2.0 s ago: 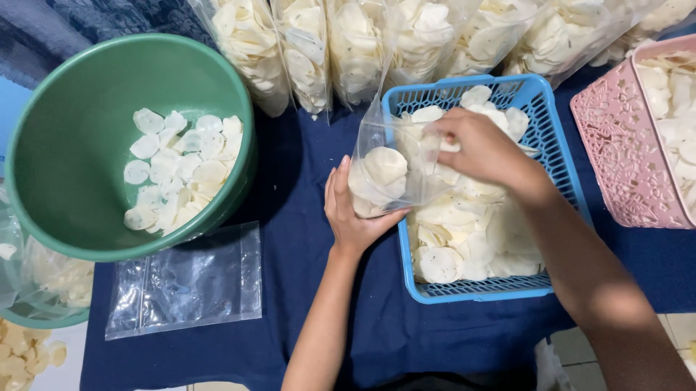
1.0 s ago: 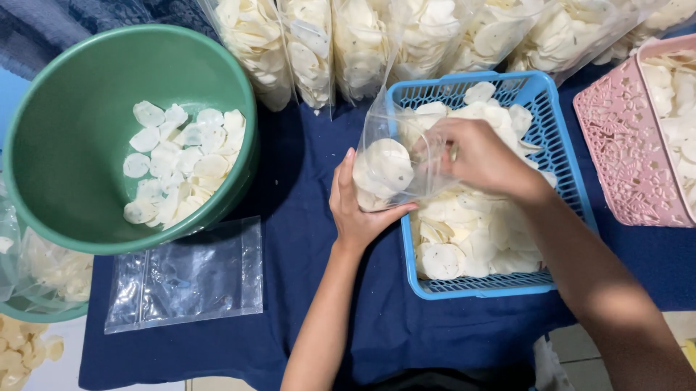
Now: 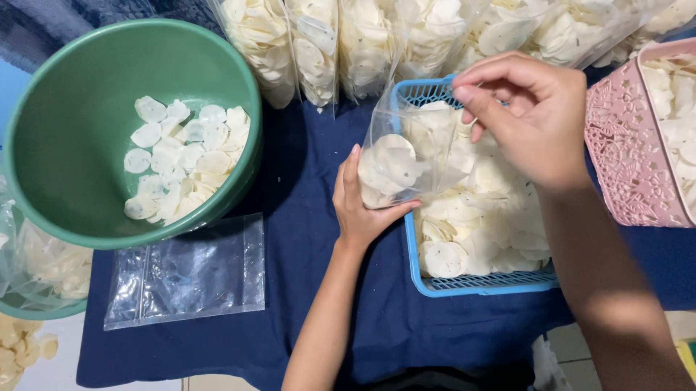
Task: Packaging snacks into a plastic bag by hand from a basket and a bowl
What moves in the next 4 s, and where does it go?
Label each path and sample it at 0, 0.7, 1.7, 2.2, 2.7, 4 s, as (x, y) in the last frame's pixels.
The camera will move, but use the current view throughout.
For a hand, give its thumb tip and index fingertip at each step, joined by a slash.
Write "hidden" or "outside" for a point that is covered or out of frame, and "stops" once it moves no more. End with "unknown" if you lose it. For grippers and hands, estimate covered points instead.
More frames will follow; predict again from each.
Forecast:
right hand: (461, 99)/(459, 89) (457, 124)/(452, 110) (452, 152)/(443, 142) (449, 111)/(450, 97) (477, 181)/(466, 166) (447, 140)/(452, 140)

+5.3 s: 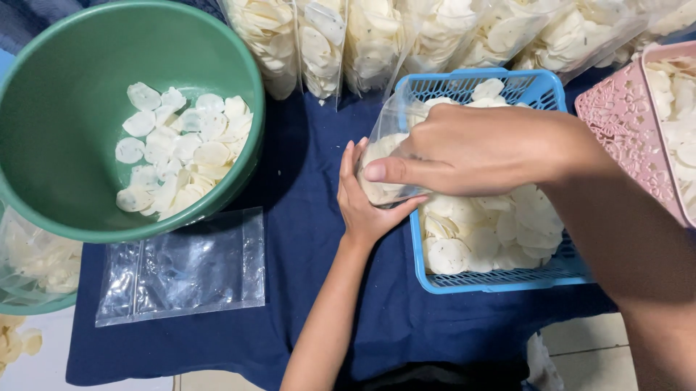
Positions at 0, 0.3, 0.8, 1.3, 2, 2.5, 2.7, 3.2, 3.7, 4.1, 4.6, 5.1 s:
translucent white chip: hidden hidden hidden hidden hidden hidden hidden (476, 108) (422, 161) hidden hidden hidden
left hand: (426, 194)/(348, 146) (424, 194)/(351, 143) (418, 187)/(347, 146) (428, 199)/(357, 143) (428, 191)/(348, 150) (423, 186)/(345, 148) (424, 186)/(344, 147) (424, 185)/(347, 145) (424, 196)/(350, 142) (404, 188)/(356, 139) (404, 187)/(359, 143) (404, 198)/(361, 142)
right hand: (385, 167)/(449, 186) (370, 198)/(442, 199) (555, 49)/(533, 55) (481, 108)/(478, 108) (420, 131)/(414, 120) (435, 97)/(416, 90) (466, 102)/(453, 96) (488, 99)/(478, 91) (436, 138)/(438, 138) (425, 150)/(431, 141) (486, 162)/(495, 148) (463, 186)/(466, 163)

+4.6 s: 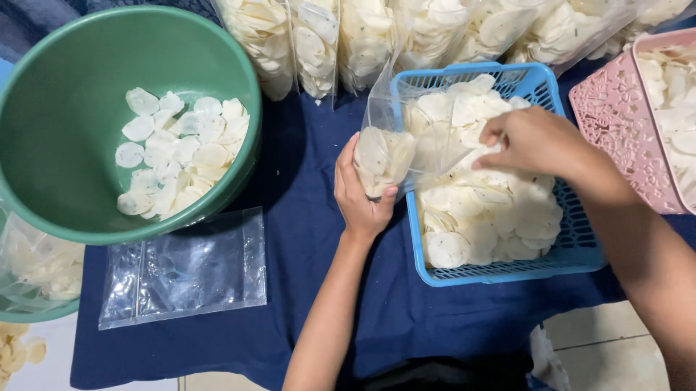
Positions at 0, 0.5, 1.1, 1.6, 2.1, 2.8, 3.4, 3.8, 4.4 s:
clear plastic bag partly filled with chips: (393, 147) (394, 147) (392, 149) (386, 147) (382, 160) (384, 157) (389, 162) (397, 162) (360, 138)
small white chip: hidden (469, 163) (425, 107) (401, 114) hidden hidden hidden hidden hidden
left hand: (399, 181)/(355, 139) (400, 192)/(357, 138) (400, 181)/(355, 138) (398, 183)/(351, 137) (402, 187)/(349, 139) (424, 191)/(343, 142) (410, 179)/(354, 144) (409, 180)/(364, 142) (378, 160)/(318, 140)
right hand: (481, 156)/(490, 142) (459, 181)/(461, 158) (450, 107)/(440, 97) (425, 112)/(414, 102) (395, 146)/(401, 150) (407, 140)/(401, 122) (429, 162)/(424, 163) (435, 175)/(423, 185) (429, 68)/(410, 59)

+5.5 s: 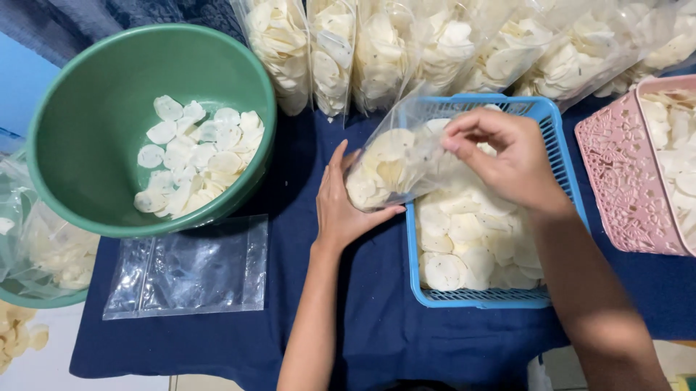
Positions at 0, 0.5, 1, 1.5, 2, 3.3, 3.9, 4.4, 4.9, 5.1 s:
clear plastic bag partly filled with chips: (397, 157) (392, 170) (405, 174) (407, 172) (397, 170) (403, 167) (403, 174) (367, 161) (377, 158) (380, 155)
large round white chip: hidden hidden hidden (501, 91) (409, 140) hidden hidden hidden hidden hidden
left hand: (402, 205)/(343, 146) (415, 198)/(341, 162) (421, 209)/(354, 157) (424, 213)/(371, 158) (422, 206)/(368, 156) (421, 206)/(368, 158) (424, 207)/(366, 157) (389, 186)/(335, 155) (381, 201)/(364, 173) (379, 196)/(344, 140)
right hand: (449, 142)/(448, 133) (432, 130)/(423, 120) (467, 152)/(466, 133) (510, 101)/(519, 72) (419, 136)/(414, 127) (432, 118)/(436, 102) (428, 150)/(404, 152) (380, 168)/(359, 75) (379, 205)/(373, 138) (379, 193)/(389, 144)

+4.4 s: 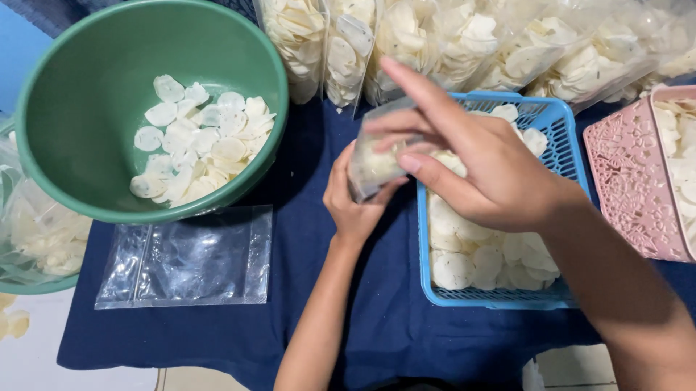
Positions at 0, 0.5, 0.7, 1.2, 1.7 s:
left hand: (403, 179)/(351, 144) (392, 194)/(375, 164) (391, 189)/(359, 130) (396, 196)/(362, 136) (388, 188)/(356, 141)
right hand: (413, 158)/(403, 58) (391, 198)/(389, 129) (390, 185)/(403, 137) (392, 182)/(398, 162) (387, 177)/(395, 150)

